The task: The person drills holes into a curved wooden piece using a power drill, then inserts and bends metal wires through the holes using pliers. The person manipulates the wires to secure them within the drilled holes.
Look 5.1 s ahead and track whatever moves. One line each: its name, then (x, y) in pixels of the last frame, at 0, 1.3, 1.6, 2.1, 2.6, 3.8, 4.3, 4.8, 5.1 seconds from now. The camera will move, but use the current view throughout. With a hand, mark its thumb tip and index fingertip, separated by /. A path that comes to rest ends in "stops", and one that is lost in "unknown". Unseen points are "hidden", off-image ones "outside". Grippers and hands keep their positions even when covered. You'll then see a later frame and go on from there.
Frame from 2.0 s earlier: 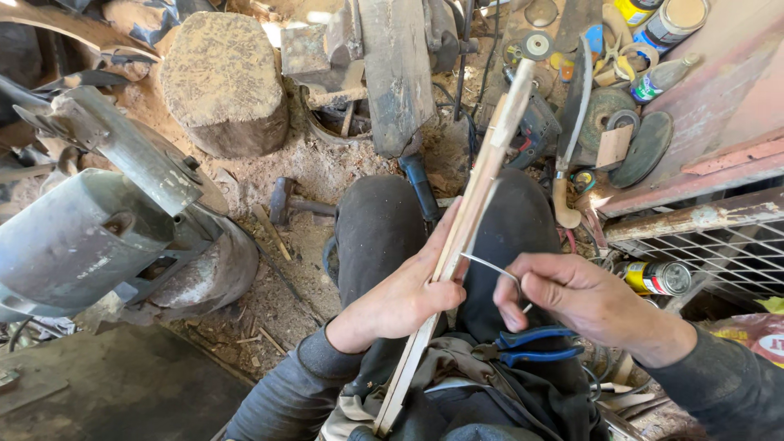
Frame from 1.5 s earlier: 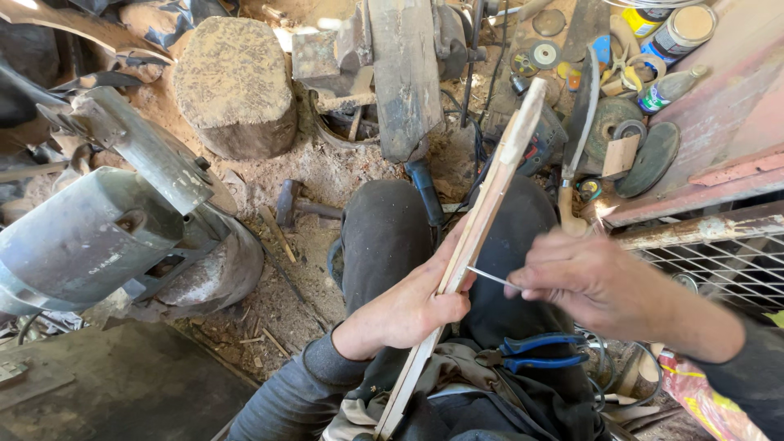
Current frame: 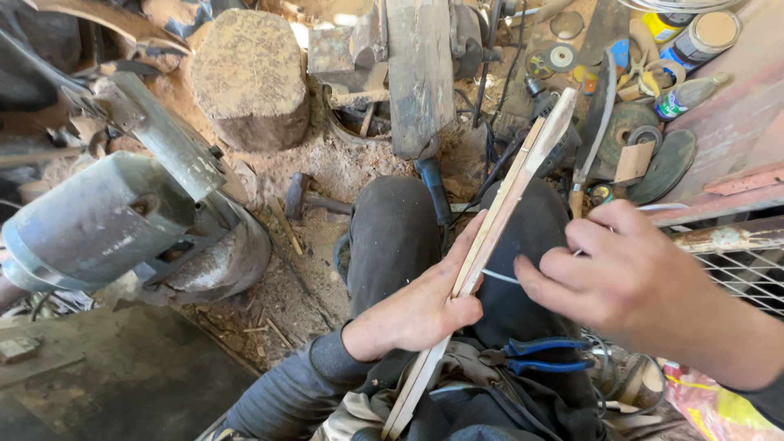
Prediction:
curved wooden sheath piece: (478, 257) (518, 257) (527, 263) (539, 267) (528, 266) (510, 231) stops
bent metal wire: (573, 255) (612, 268) (572, 305) (569, 306) (568, 303) (452, 208) stops
blue-handled pliers: (534, 356) (534, 356) (534, 356) (534, 356) (534, 356) (464, 329) (459, 313) stops
left hand: (473, 312)/(482, 210) (512, 321)/(493, 215) (518, 329)/(499, 217) (521, 338)/(502, 222) (513, 324)/(489, 207) (436, 329)/(454, 313) (444, 347)/(419, 298) (422, 289)/(429, 257) (422, 286)/(443, 238)
right hand: (557, 293)/(528, 269) (607, 298)/(560, 271) (572, 309)/(554, 312) (583, 315)/(564, 295) (580, 317)/(565, 298) (464, 342)/(451, 344) (465, 318)/(439, 325) (471, 308)/(442, 317) (475, 301)/(441, 330)

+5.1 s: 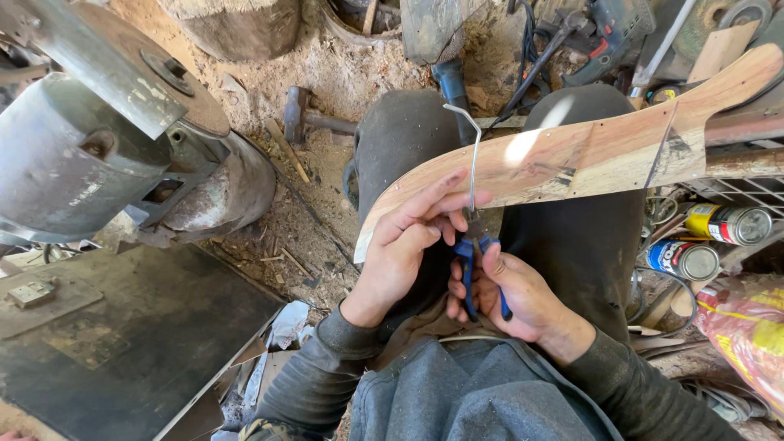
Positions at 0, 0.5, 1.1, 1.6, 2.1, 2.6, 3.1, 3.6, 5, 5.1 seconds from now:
curved wooden sheath piece: (551, 163) (551, 163) (551, 163) (551, 163) (546, 182) (559, 207) (557, 219) (537, 218) (542, 226) (539, 226)
bent metal wire: (477, 145) (441, 145) (592, 282) (535, 280) (601, 263) (560, 260) (560, 270) (546, 270) (539, 287) (538, 286)
blue-handled pliers: (479, 257) (466, 253) (567, 311) (539, 301) (556, 318) stops
left hand: (436, 233)/(462, 176) (448, 191)/(458, 156) (539, 296)/(559, 264) (506, 228)/(502, 154) (520, 234)/(529, 144) (522, 275)/(552, 250) (522, 277)/(566, 195) (517, 275)/(541, 184) (512, 297)/(549, 218) (511, 293)/(542, 208)
right hand: (497, 246)/(457, 274) (478, 251)/(462, 287) (537, 324)/(577, 294) (548, 304)/(539, 287) (598, 281)/(580, 290) (554, 289)/(562, 275) (563, 299)/(579, 291) (569, 282)/(552, 313) (551, 311)/(560, 303) (551, 302)/(553, 313)

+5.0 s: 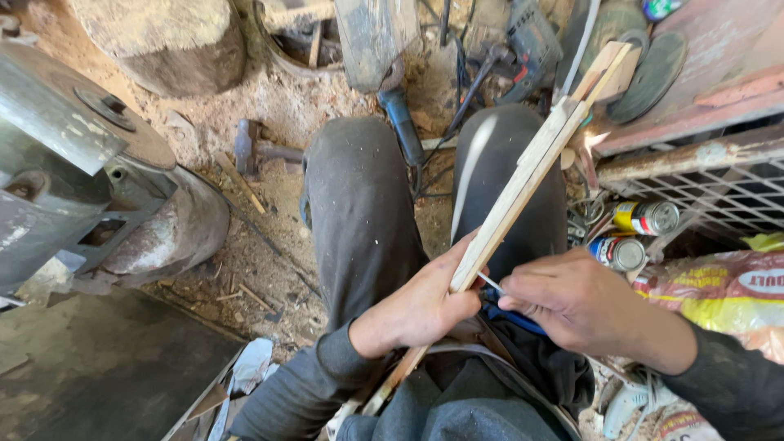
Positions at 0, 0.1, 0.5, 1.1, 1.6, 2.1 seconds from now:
curved wooden sheath piece: (492, 230) (489, 230) (484, 223) (481, 235) (474, 255) (460, 248)
bent metal wire: (495, 285) (494, 284) (495, 273) (493, 282) (486, 283) (488, 259)
left hand: (473, 300)/(497, 223) (471, 296)/(490, 213) (464, 285)/(455, 193) (461, 297)/(489, 223) (462, 302)/(489, 246) (455, 274)/(475, 258)
right hand: (509, 308)/(517, 300) (508, 299)/(512, 311) (520, 276)/(511, 312) (503, 301)/(495, 289) (514, 305)/(494, 284) (504, 272)/(491, 267)

